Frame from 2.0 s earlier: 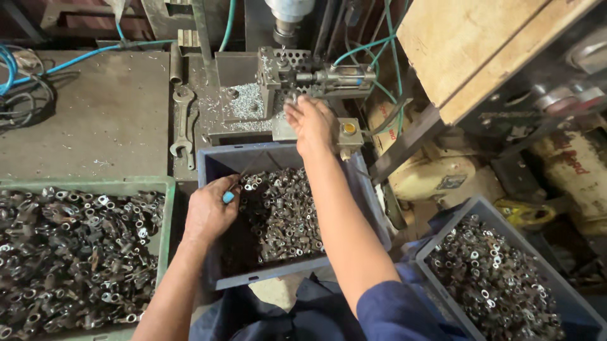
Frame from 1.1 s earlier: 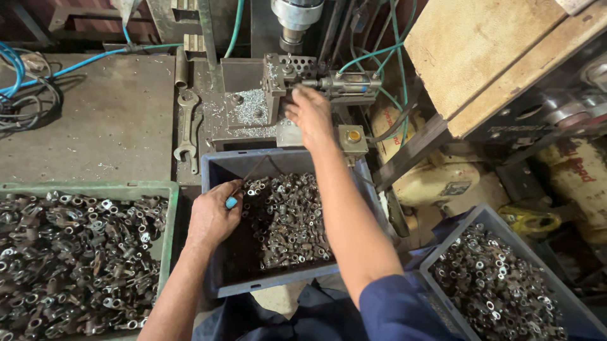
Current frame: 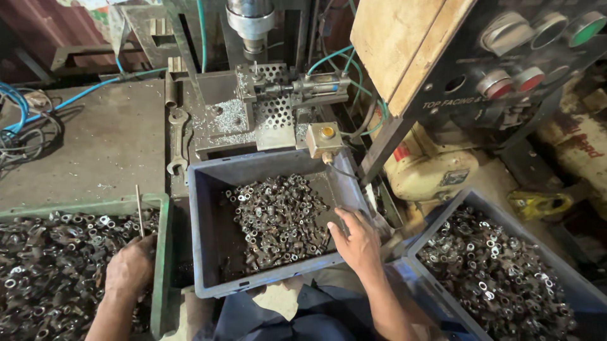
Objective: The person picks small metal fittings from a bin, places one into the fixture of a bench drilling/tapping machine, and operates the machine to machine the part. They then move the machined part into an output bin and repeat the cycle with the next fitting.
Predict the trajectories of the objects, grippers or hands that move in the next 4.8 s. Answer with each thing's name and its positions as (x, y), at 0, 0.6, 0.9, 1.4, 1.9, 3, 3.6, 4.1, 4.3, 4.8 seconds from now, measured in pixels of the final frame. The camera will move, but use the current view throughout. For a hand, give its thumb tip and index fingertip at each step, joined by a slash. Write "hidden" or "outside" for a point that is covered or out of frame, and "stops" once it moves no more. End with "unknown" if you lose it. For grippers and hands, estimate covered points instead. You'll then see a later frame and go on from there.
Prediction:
blue-handled screwdriver: (141, 225) (148, 239) (152, 239) (138, 250) (144, 251) (228, 226) (233, 231) (216, 204) (225, 135) (237, 99)
small metal fitting: hidden hidden hidden hidden (195, 247) (364, 202) (358, 206) (352, 201) stops
left hand: (150, 250)/(156, 238) (150, 273)/(146, 278) (150, 273)/(147, 277) (144, 286)/(149, 272) (178, 262)/(176, 256) (234, 257)/(236, 228) (230, 255)/(227, 228) (226, 202)/(223, 198) (221, 139)/(224, 129) (243, 108)/(249, 103)
right hand: (331, 224)/(337, 209) (332, 225)/(337, 211) (331, 225)/(337, 210) (332, 226)/(337, 211) (291, 243)/(290, 224) (362, 209)/(364, 195) (352, 215)/(359, 203) (350, 213)/(354, 200) (348, 211)/(351, 202) (349, 210)/(350, 203)

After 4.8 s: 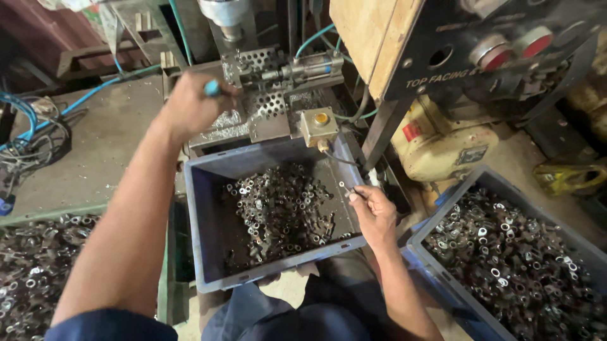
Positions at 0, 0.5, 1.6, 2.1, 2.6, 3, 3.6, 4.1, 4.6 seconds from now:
blue-handled screwdriver: (226, 91) (229, 200) (229, 194) (154, 213) (153, 233) (161, 242) (163, 257) (161, 257) (224, 260)
small metal fitting: (348, 189) (303, 152) (248, 78) stops
left hand: (233, 99)/(239, 94) (230, 205)/(230, 193) (230, 203)/(230, 191) (163, 229)/(159, 217) (149, 262)/(151, 276) (153, 272)/(154, 277) (154, 283)/(155, 293) (154, 280)/(159, 281) (229, 255)/(231, 236)
right hand: (353, 198)/(354, 190) (320, 156)/(316, 146) (321, 131)/(330, 114) (337, 194)/(348, 171) (341, 209)/(347, 194) (340, 209)/(347, 195) (341, 210)/(348, 197) (341, 210)/(347, 196) (287, 230)/(275, 229)

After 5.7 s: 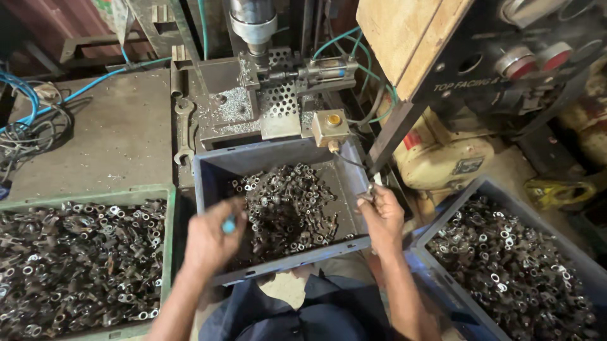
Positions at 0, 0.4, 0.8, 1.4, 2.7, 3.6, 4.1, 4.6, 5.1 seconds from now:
blue-handled screwdriver: (233, 212) (244, 96) (260, 90) (228, 184) (240, 187) (146, 214) (164, 240) (143, 232) (223, 204)
small metal fitting: (367, 195) (370, 197) (369, 195) (346, 187) (264, 76) stops
left hand: (243, 212)/(241, 203) (230, 107)/(232, 102) (241, 91)/(236, 96) (234, 186)/(233, 174) (239, 194)/(240, 183) (155, 235)/(154, 227) (158, 263)/(157, 272) (155, 259)/(154, 258) (260, 234)/(253, 230)
right hand: (361, 201)/(367, 188) (358, 202)/(366, 189) (364, 200)/(371, 187) (356, 193)/(356, 186) (334, 129)/(341, 118) (341, 210)/(348, 196) (340, 212)/(346, 197) (339, 212)/(345, 198) (278, 244)/(276, 217)

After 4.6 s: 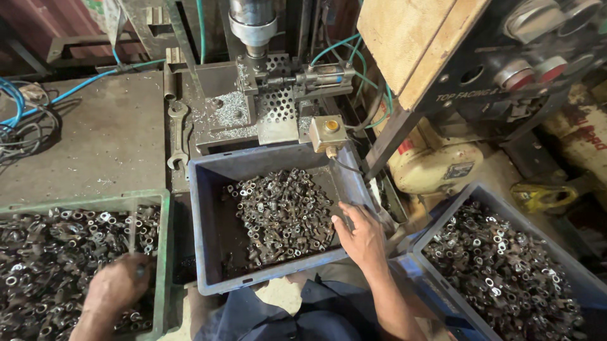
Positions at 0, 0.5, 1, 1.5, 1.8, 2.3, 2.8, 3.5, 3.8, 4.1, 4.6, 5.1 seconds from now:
blue-handled screwdriver: (134, 239) (219, 210) (230, 209) (237, 212) (236, 230) (227, 129) (260, 95) (226, 188) (234, 193) stops
small metal fitting: hidden (264, 241) (302, 231) (357, 193) (356, 194) (353, 195) (351, 197) (337, 177) (287, 122) (275, 92) (269, 85) (262, 81)
left hand: (146, 266)/(144, 265) (257, 240)/(249, 236) (256, 237)/(252, 227) (240, 246)/(233, 211) (239, 239)/(236, 224) (226, 137)/(230, 121) (241, 93)/(235, 97) (230, 186)/(230, 176) (232, 200)/(231, 188) stops
right hand: (335, 217)/(341, 203) (275, 250)/(273, 223) (303, 237)/(301, 224) (361, 205)/(366, 193) (359, 206)/(363, 200) (358, 206)/(360, 198) (354, 210)/(356, 202) (347, 187)/(345, 180) (300, 123)/(297, 117) (286, 91)/(288, 92) (275, 86)/(276, 83) (330, 136)/(333, 120)

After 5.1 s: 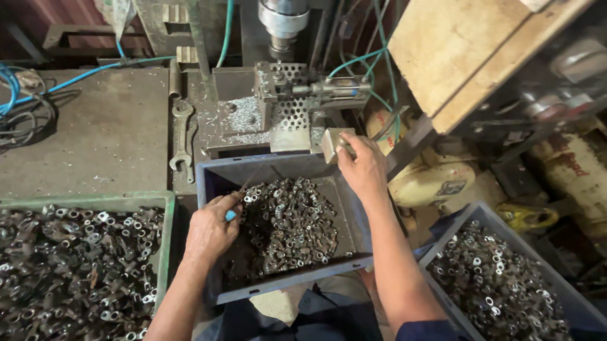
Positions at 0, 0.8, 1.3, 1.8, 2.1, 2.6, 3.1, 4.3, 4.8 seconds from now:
blue-handled screwdriver: (240, 194) (131, 220) (146, 241) (143, 250) (149, 255) (121, 236) (261, 207) (242, 236) (241, 153)
small metal fitting: hidden hidden hidden hidden hidden hidden (291, 237) (371, 203) (366, 204)
left hand: (238, 208)/(241, 194) (135, 242)/(137, 235) (139, 272)/(137, 278) (135, 274)/(133, 287) (135, 275)/(140, 278) (160, 263)/(152, 253) (288, 236)/(280, 231) (240, 263)/(238, 229) (241, 160)/(248, 143)
right hand: (340, 148)/(344, 132) (355, 228)/(366, 208) (351, 227)/(360, 212) (351, 228)/(359, 212) (352, 229)/(359, 213) (312, 247)/(313, 224) (280, 249)/(281, 225) (366, 214)/(373, 202) (366, 214)/(369, 208)

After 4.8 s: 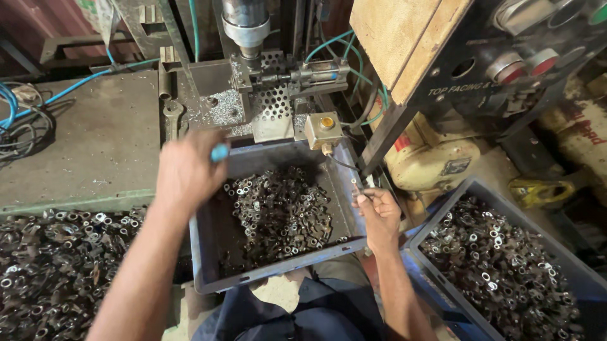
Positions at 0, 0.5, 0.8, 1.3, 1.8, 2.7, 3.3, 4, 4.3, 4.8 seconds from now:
blue-handled screwdriver: (222, 146) (260, 93) (221, 106) (232, 202) (235, 206) (234, 204) (134, 217) (144, 253) (146, 250) (146, 278)
small metal fitting: (357, 188) (352, 189) (351, 189) (284, 117) (270, 88) (257, 78) stops
left hand: (223, 152)/(228, 135) (239, 88)/(231, 96) (231, 119)/(233, 110) (231, 210)/(233, 197) (233, 214)/(236, 199) (231, 212)/(234, 197) (141, 235)/(140, 227) (144, 292)/(149, 284) (149, 285)/(150, 280) (148, 295)/(151, 275)
right hand: (360, 198)/(363, 192) (357, 201)/(359, 196) (354, 196)/(356, 190) (293, 122)/(291, 117) (278, 86)/(281, 86) (318, 140)/(321, 116) (346, 210)/(354, 191) (346, 211)/(351, 197) stops

